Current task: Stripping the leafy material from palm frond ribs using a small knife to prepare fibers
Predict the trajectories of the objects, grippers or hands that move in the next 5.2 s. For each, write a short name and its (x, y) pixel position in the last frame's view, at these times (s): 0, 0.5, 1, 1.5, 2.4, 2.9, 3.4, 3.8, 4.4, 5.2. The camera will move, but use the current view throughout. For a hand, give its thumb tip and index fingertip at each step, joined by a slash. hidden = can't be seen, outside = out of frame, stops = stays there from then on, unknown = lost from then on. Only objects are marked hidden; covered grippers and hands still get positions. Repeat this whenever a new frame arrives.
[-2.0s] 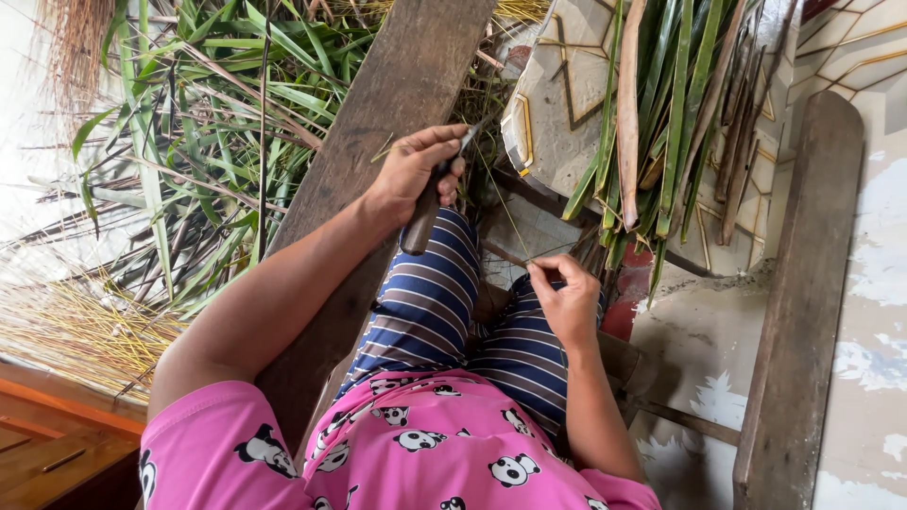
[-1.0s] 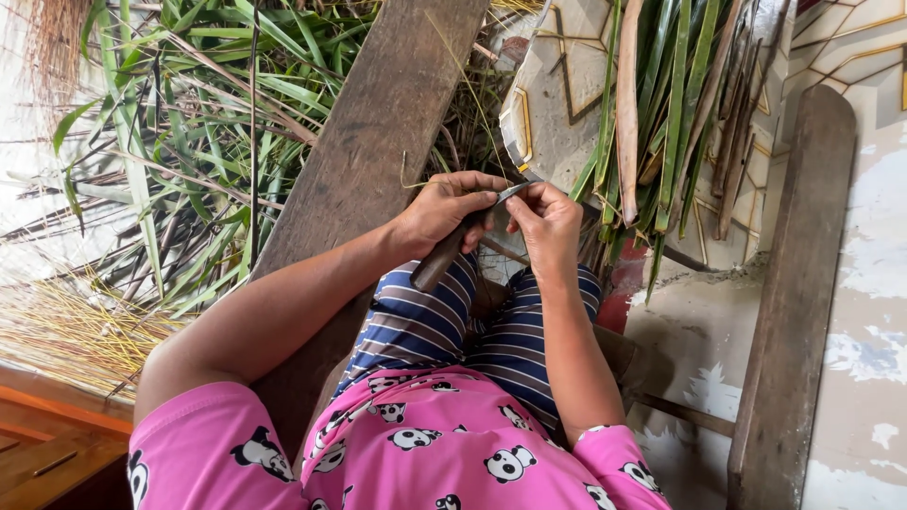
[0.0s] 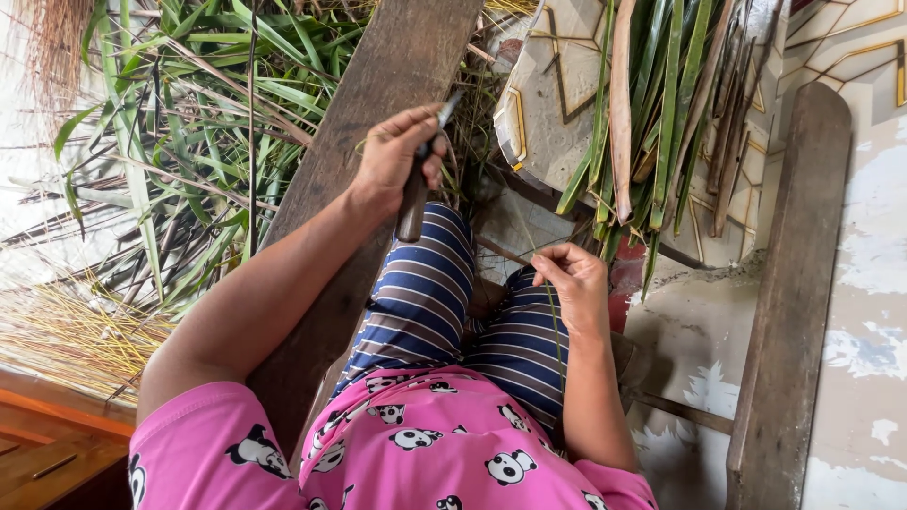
small wooden-handled knife: (421, 160) (464, 239) (444, 203) (429, 176) (454, 225) (456, 246) (411, 157) (463, 248) (455, 235) (462, 252)
thin palm leaf rib: (526, 227) (520, 207) (506, 214) (527, 221) (492, 167) (488, 164) (491, 185) (495, 160) stops
left hand: (429, 123)/(437, 109) (500, 216)/(515, 201) (471, 166)/(484, 153) (445, 136)/(454, 126) (483, 191)/(493, 178) (490, 213)/(501, 205) (418, 116)/(425, 100) (495, 216)/(507, 203) (483, 199)/(493, 187) (495, 222)/(506, 214)
right hand: (529, 258)/(534, 256) (518, 229)/(522, 226) (514, 251)/(519, 248) (533, 260)/(536, 260) (514, 238)/(518, 233) (506, 231)/(510, 228) (522, 262)/(523, 261) (508, 223)/(506, 222) (501, 223)/(500, 230) (509, 233)/(510, 230)

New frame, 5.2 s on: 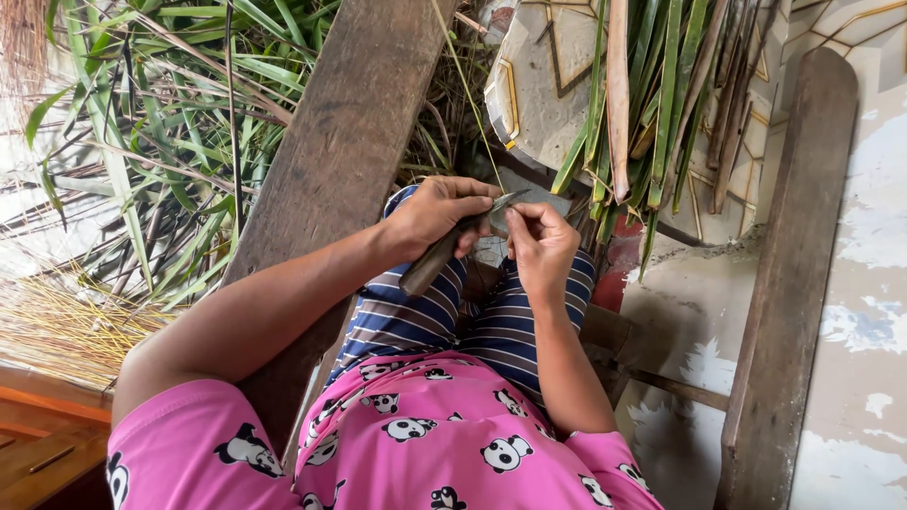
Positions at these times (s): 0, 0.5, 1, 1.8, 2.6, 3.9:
small wooden-handled knife: (458, 234) (427, 173) (457, 240) (411, 160) (431, 181) (458, 246)
thin palm leaf rib: (485, 139) (470, 150) (487, 142) (496, 160) (475, 151) (483, 145)
left hand: (492, 203)/(503, 194) (444, 129)/(453, 116) (493, 209)/(505, 200) (419, 114)/(430, 95) (450, 138)/(458, 122) (489, 214)/(501, 200)
right hand: (507, 213)/(507, 211) (505, 233)/(504, 233) (508, 216)/(506, 217) (525, 248)/(526, 251) (517, 241)/(521, 241) (510, 228)/(506, 228)

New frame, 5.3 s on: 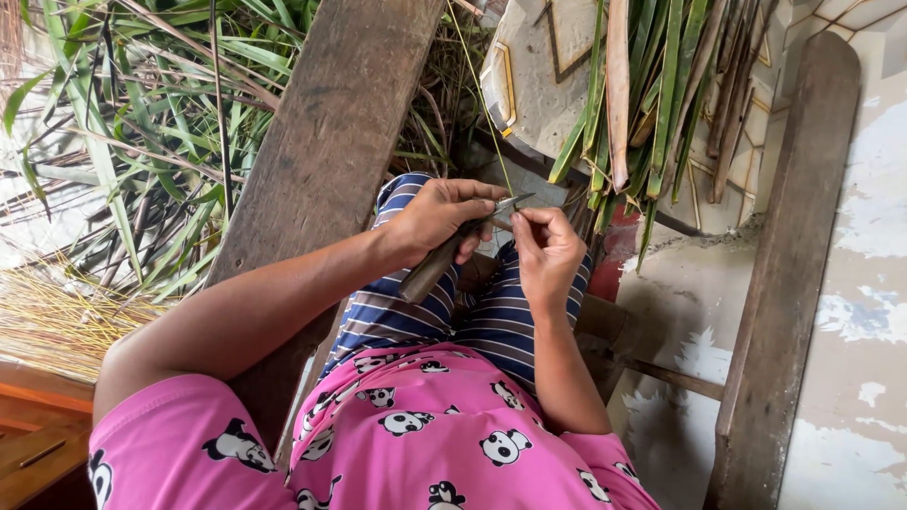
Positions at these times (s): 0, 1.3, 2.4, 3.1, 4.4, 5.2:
small wooden-handled knife: (458, 238) (452, 238) (453, 240) (453, 242) (429, 185) (452, 243)
thin palm leaf rib: (492, 130) (482, 130) (482, 131) (494, 135) (466, 137) (479, 136)
left hand: (493, 206)/(505, 194) (491, 206)/(503, 198) (487, 208)/(500, 199) (490, 209)/(503, 196) (447, 141)/(456, 132) (488, 210)/(498, 205)
right hand: (514, 215)/(519, 212) (508, 220)/(507, 221) (505, 224)/(505, 226) (511, 226)/(510, 226) (499, 240)/(499, 243) (507, 222)/(512, 224)

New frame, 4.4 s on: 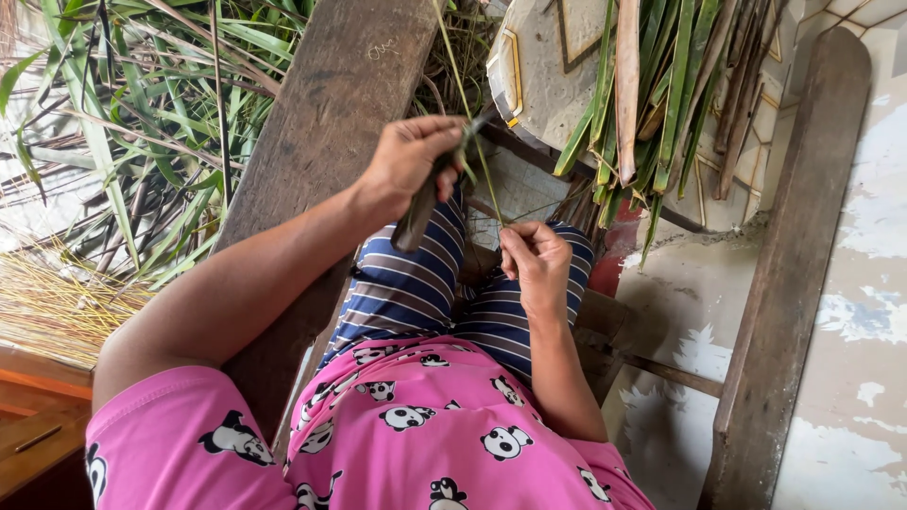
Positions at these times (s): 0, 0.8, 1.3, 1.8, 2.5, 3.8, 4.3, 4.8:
small wooden-handled knife: (434, 176) (456, 235) (433, 166) (461, 233) (419, 151) (457, 224) (413, 138) (459, 232)
thin palm leaf rib: (472, 127) (486, 126) (468, 123) (502, 124) (489, 120) (489, 107) (464, 111) (471, 97)
left hand: (454, 130)/(463, 122) (493, 202)/(503, 197) (448, 114)/(458, 102) (496, 202)/(510, 192) (428, 102)/(438, 88) (491, 193)/(501, 189) (424, 91)/(440, 73) (491, 195)/(501, 186)
right hand: (503, 232)/(503, 236) (512, 215)/(517, 217) (513, 228)/(517, 231) (514, 215)/(513, 217) (510, 237)/(510, 238) (499, 207)/(499, 215) (498, 231)/(501, 242) (511, 198)/(510, 206)

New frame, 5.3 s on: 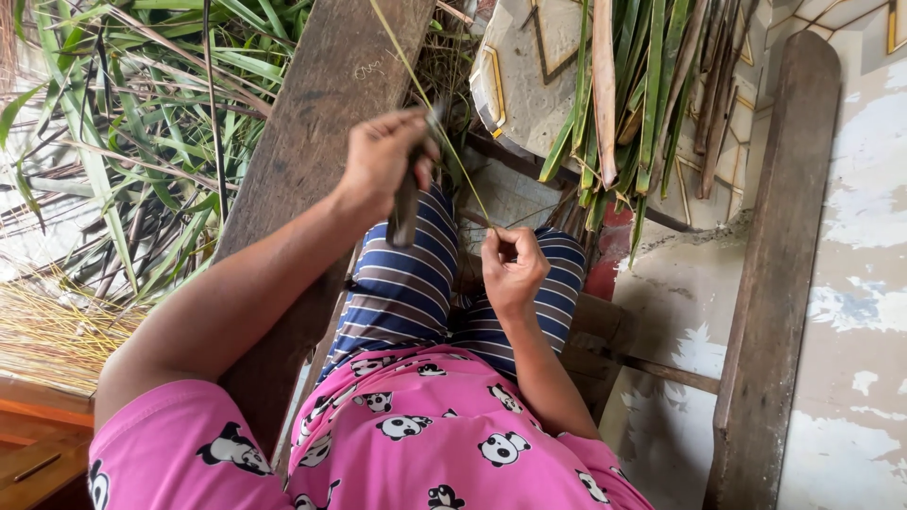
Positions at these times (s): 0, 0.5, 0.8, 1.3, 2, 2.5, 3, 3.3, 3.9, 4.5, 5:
small wooden-handled knife: (412, 171) (444, 240) (433, 216) (441, 233) (409, 170) (451, 246) (432, 207) (397, 157) (421, 189) (374, 133) (288, 72)
thin palm leaf rib: (438, 125) (467, 115) (463, 128) (474, 117) (448, 127) (451, 116) (448, 126) (439, 120) (451, 128) (566, 193) (649, 253)
left hand: (417, 124)/(426, 115) (478, 204)/(488, 195) (462, 173)/(471, 165) (479, 197)/(489, 188) (422, 122)/(431, 110) (484, 212)/(497, 201) (452, 167)/(461, 156) (396, 114)/(408, 105) (436, 149)/(448, 133) (385, 87)/(389, 75) outside
right hand: (494, 229)/(496, 237) (494, 216)/(493, 220) (490, 227)/(488, 232) (498, 220)/(500, 228) (498, 247)/(501, 253) (506, 216)/(507, 221) (506, 226)/(505, 230) (511, 236)/(514, 241) (521, 249)/(523, 251) (793, 380)/(801, 380) (824, 437)/(813, 443)

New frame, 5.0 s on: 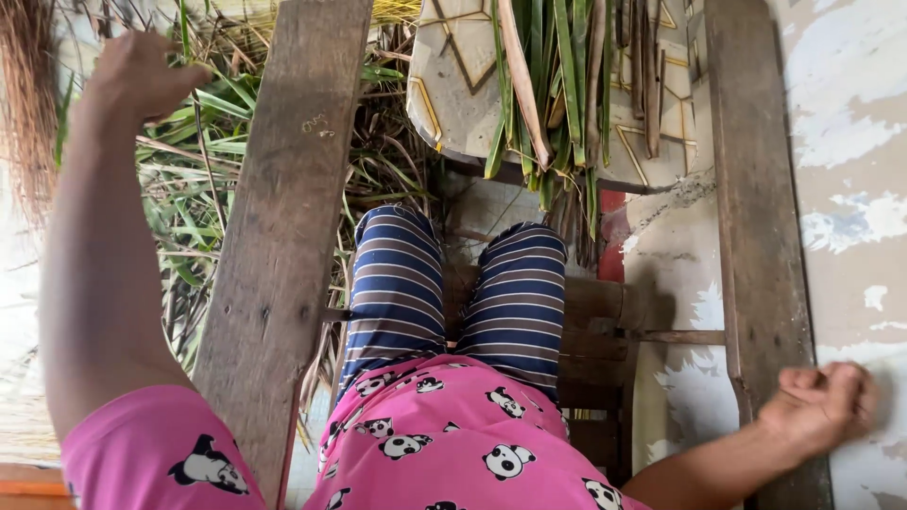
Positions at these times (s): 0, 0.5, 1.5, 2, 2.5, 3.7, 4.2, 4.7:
small wooden-handled knife: (244, 139) (138, 98) (412, 253) (379, 262) (357, 253) (358, 251) (350, 243) (348, 238)
thin palm leaf rib: (618, 222) (742, 273) (668, 228) (613, 271) (585, 281) (417, 245) (414, 255) (409, 255)
left hand: (207, 77)/(168, 48) (211, 98)/(167, 123) (448, 265)/(451, 257) (414, 257)/(421, 248) (394, 243)/(392, 245) (380, 221)/(389, 207) (368, 209)/(370, 189) (363, 201)/(367, 193)
right hand: (848, 364)/(839, 374) (680, 288)/(678, 289) (548, 273)/(548, 270) (415, 257)/(424, 246) (385, 340)/(390, 340) (426, 260)/(418, 255) (423, 270)/(417, 265) (420, 272)/(412, 267)

